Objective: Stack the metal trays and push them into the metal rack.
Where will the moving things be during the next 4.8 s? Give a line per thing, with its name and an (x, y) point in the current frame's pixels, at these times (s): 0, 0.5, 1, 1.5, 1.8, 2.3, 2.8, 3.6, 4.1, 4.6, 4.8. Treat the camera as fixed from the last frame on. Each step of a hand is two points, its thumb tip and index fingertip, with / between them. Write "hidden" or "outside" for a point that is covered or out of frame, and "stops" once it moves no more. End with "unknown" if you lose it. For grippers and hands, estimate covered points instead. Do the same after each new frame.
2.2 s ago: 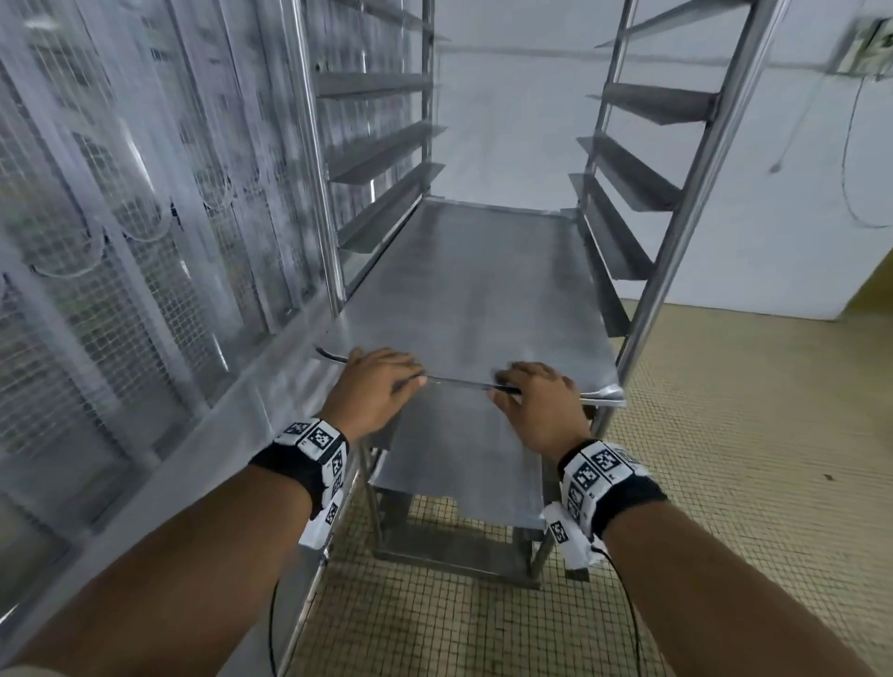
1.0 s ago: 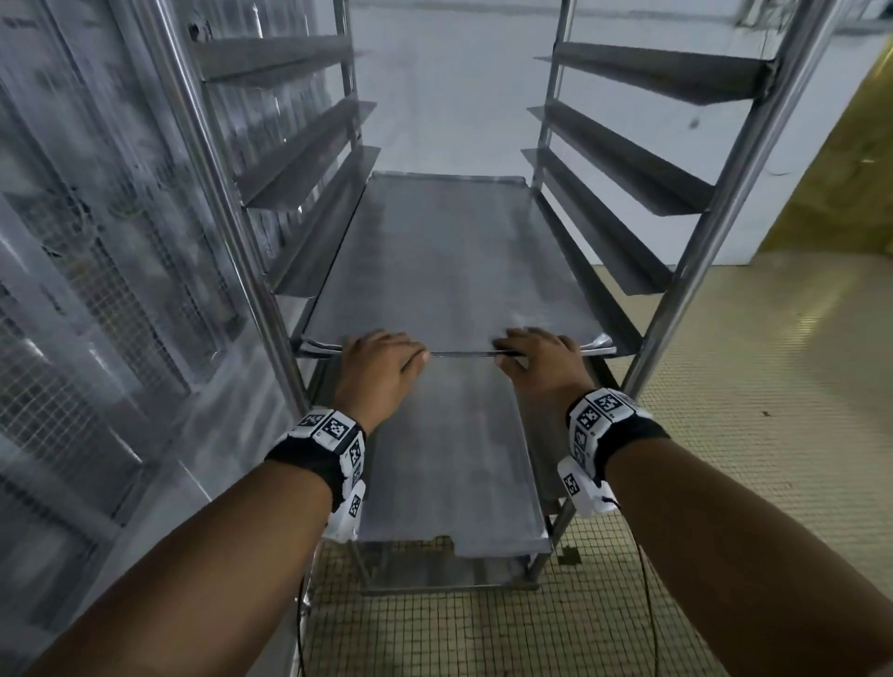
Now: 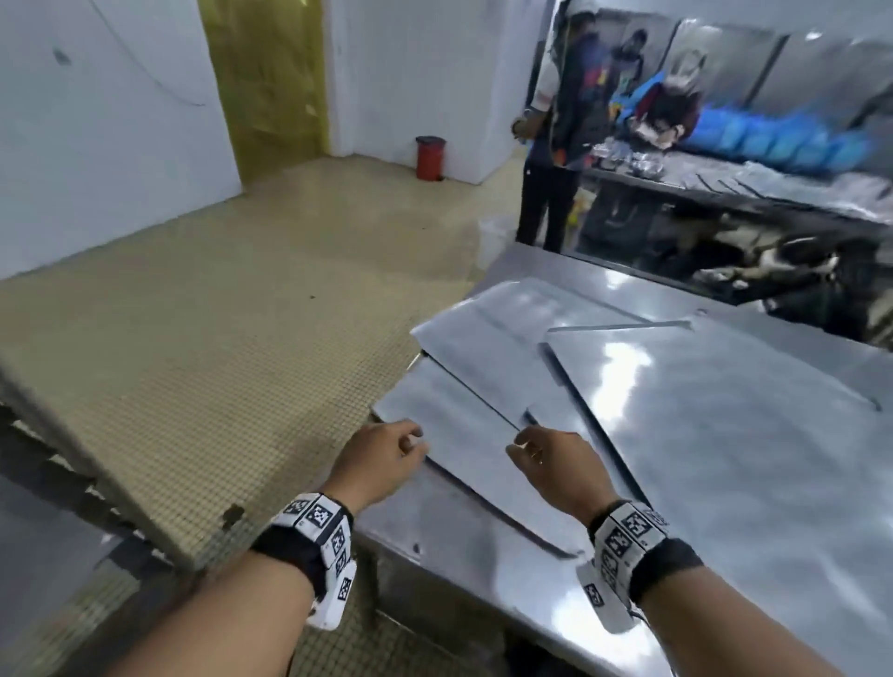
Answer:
flat metal tray: (739, 447) (739, 447) (742, 469) (717, 452) (709, 465) (696, 457) (694, 453) (716, 409) (706, 419) (717, 419) (745, 426)
flat metal tray: (565, 419) (565, 419) (565, 419) (565, 419) (565, 419) (565, 419) (565, 419) (565, 419) (565, 419) (565, 419) (787, 424)
left hand: (422, 444)/(417, 438) (590, 512)/(575, 488) (643, 481)/(614, 456) (627, 467)/(618, 451) (606, 449)/(595, 433) (611, 443)/(581, 439) (622, 454)/(599, 433) (636, 361)/(618, 341) (638, 351)/(629, 331) (600, 393)/(587, 389) (623, 413)/(613, 405)
right hand: (504, 445)/(509, 448) (705, 570)/(703, 561) (710, 580)/(701, 568) (748, 545)/(747, 535) (800, 497)/(805, 487) (805, 456)/(810, 439) (790, 458)/(798, 437) (831, 454)/(852, 445) (821, 482)/(840, 477) (818, 529)/(826, 521) (864, 565)/(868, 561)

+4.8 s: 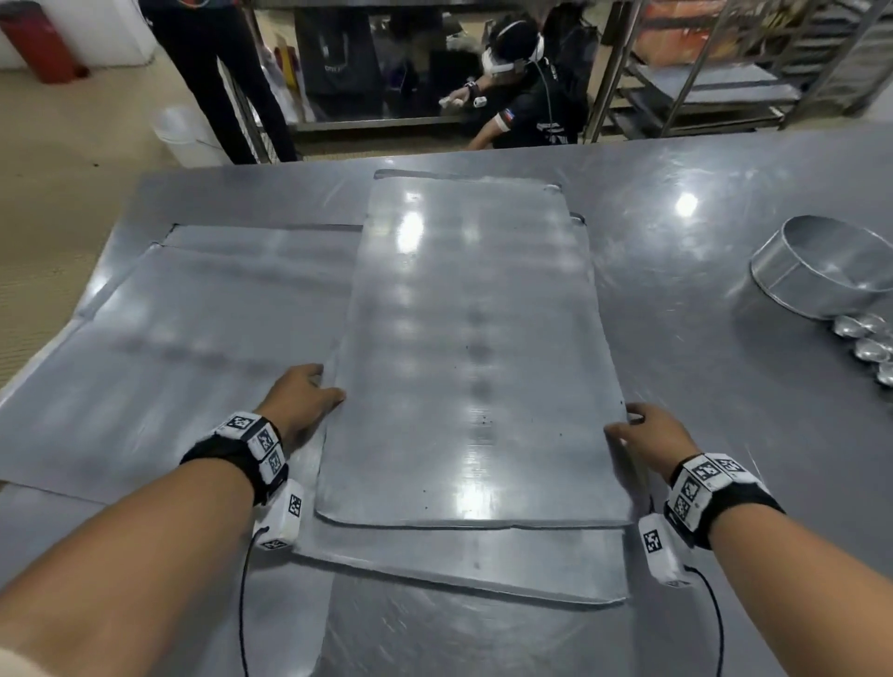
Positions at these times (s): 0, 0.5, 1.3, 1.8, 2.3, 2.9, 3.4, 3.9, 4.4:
flat metal tray: (474, 335) (545, 337) (590, 336) (564, 327) (551, 327) (573, 327) (614, 344) (623, 379) (611, 405)
flat metal tray: (467, 384) (542, 376) (592, 371) (569, 360) (557, 360) (578, 359) (618, 369) (628, 397) (613, 413)
left hand: (340, 397)/(332, 385) (455, 424)/(420, 398) (501, 490)/(481, 469) (468, 436)/(454, 425) (448, 363)/(432, 345) (484, 416)/(458, 410) (611, 580)/(543, 528) (625, 626)/(565, 589) (586, 615)/(540, 579)
right hand: (606, 429)/(609, 419) (721, 473)/(731, 463) (748, 463)/(750, 428) (704, 401)/(708, 388) (666, 348)/(664, 339) (682, 393)/(688, 380) (683, 550)/(665, 501) (710, 602)/(693, 554) (721, 584)/(720, 555)

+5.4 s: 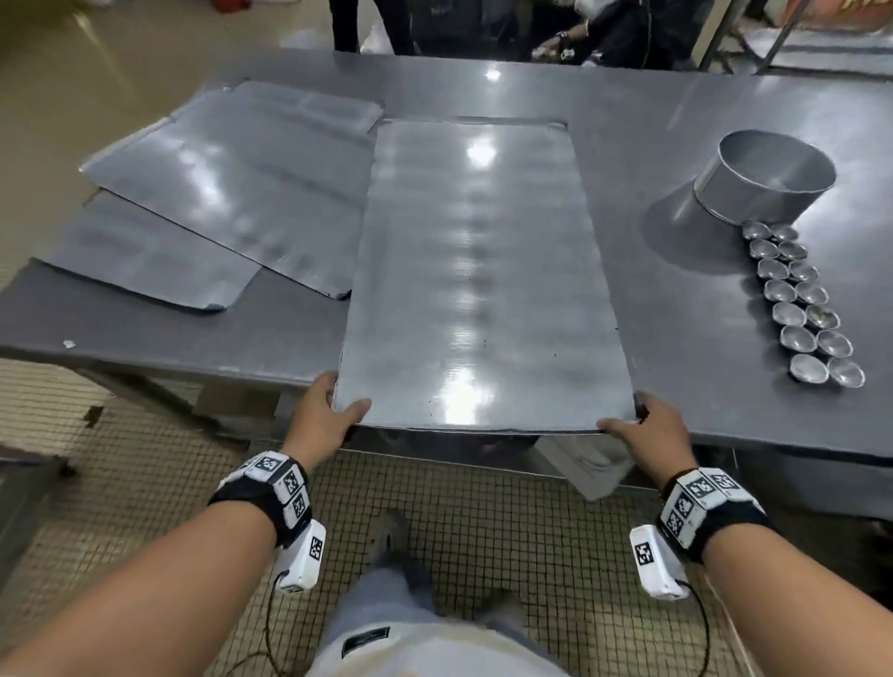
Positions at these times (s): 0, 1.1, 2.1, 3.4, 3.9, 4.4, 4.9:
flat metal tray: (479, 258) (485, 308) (512, 339) (520, 342) (524, 305) (315, 125) outside
flat metal tray: (479, 262) (486, 312) (512, 343) (519, 346) (524, 310) (317, 132) outside
left hand: (368, 401)/(351, 376) (365, 448)/(342, 423) (376, 438)/(367, 439) (387, 406)/(372, 405) (375, 373)/(363, 370) (122, 265)/(115, 269) outside
right hand: (593, 422)/(615, 411) (617, 411)/(619, 446) (642, 466)/(656, 435) (650, 440)/(656, 445) (681, 391)/(681, 395) (539, 211)/(549, 219) (115, 66)/(149, 77)

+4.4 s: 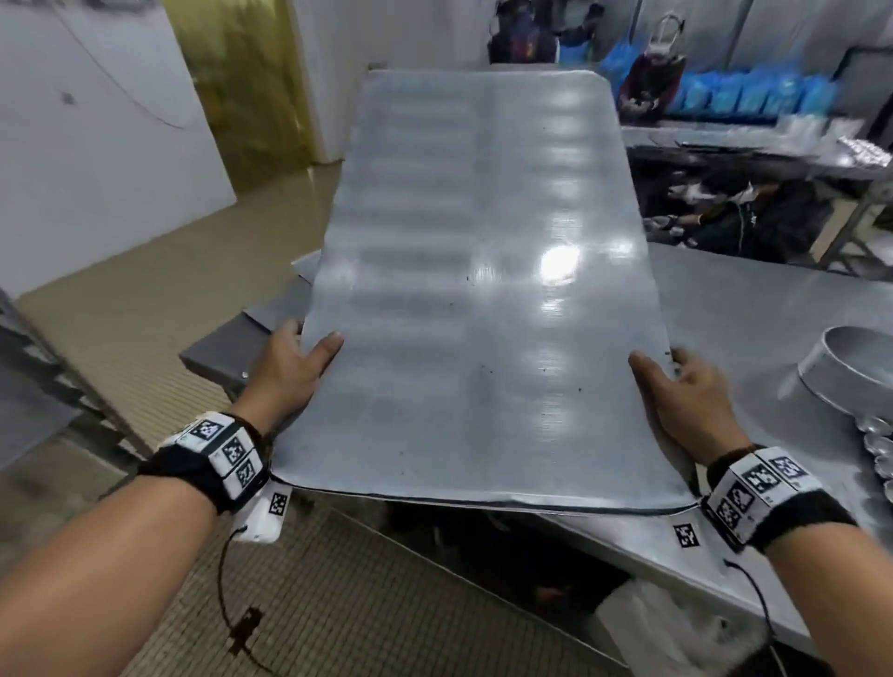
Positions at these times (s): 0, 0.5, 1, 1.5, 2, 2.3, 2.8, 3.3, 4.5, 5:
flat metal tray: (486, 272) (204, 154) outside outside outside outside outside outside outside outside
flat metal tray: (486, 276) (205, 159) outside outside outside outside outside outside outside outside
left hand: (346, 330)/(332, 332) (44, 264)/(22, 277) outside outside outside outside outside outside outside outside
right hand: (635, 356)/(643, 364) (384, 226)/(396, 232) (222, 209)/(244, 206) (130, 237)/(155, 249) (45, 262)/(89, 274) (32, 290)/(74, 296) outside/(41, 305) outside/(11, 287) outside outside

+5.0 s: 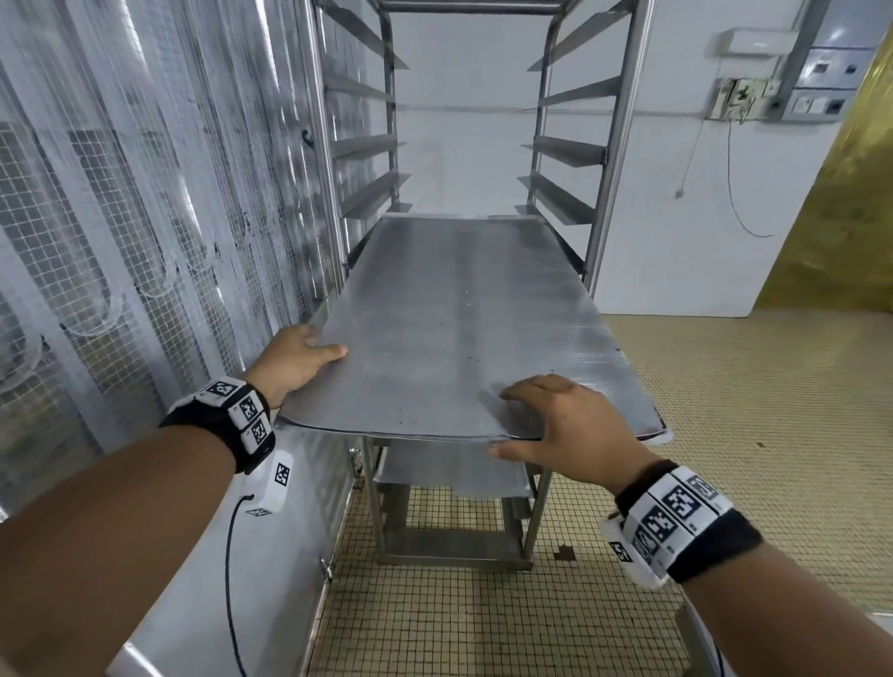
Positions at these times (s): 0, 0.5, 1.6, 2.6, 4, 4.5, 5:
flat metal tray: (467, 307) (469, 299) (479, 245) (454, 218) hidden hidden hidden
flat metal tray: (467, 311) (469, 303) (480, 249) (454, 221) hidden hidden hidden
left hand: (349, 347)/(333, 339) (393, 392)/(379, 356) (420, 307)/(411, 309) (421, 265)/(415, 269) (885, 638)/(878, 621) outside outside
right hand: (490, 451)/(500, 395) (491, 421)/(517, 412) (508, 314)/(504, 310) (494, 269)/(491, 268) outside outside outside

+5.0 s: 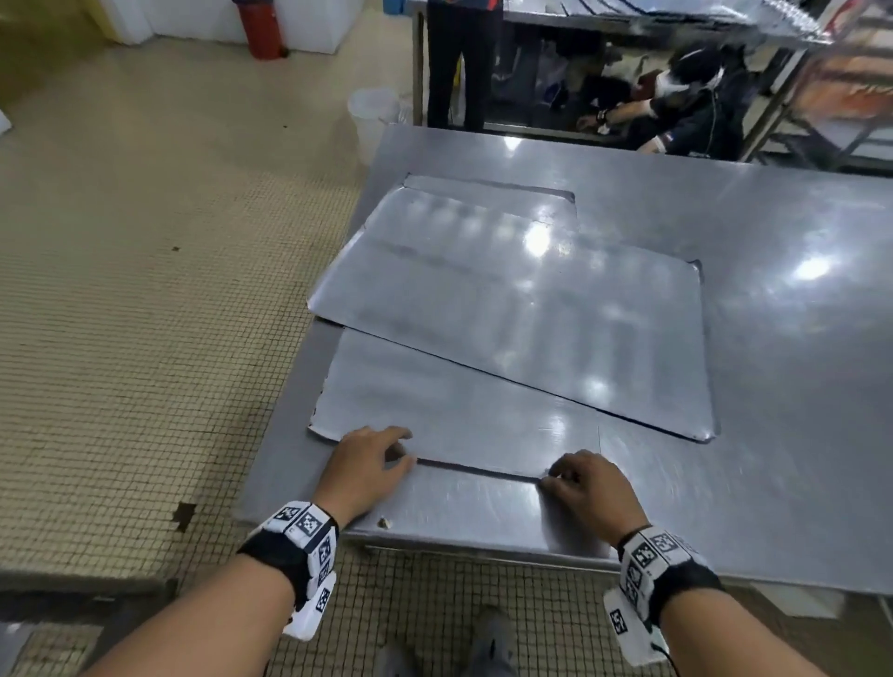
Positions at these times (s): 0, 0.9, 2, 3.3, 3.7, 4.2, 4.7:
flat metal tray: (516, 307) (549, 315) (444, 350) (432, 334) (430, 327) (431, 326) (479, 278)
flat metal tray: (460, 370) (456, 379) (493, 296) stops
left hand: (412, 450)/(411, 429) (514, 444)/(489, 416) (404, 447)/(391, 420) (341, 372)/(330, 371) (340, 373)/(318, 368) (324, 350)/(290, 345) (382, 264)/(356, 249)
right hand: (539, 478)/(546, 480) (719, 434)/(734, 415) (524, 458)/(539, 445) (501, 280)/(512, 269) (482, 275)/(491, 255) (506, 284)/(505, 268) (571, 288)/(585, 272)

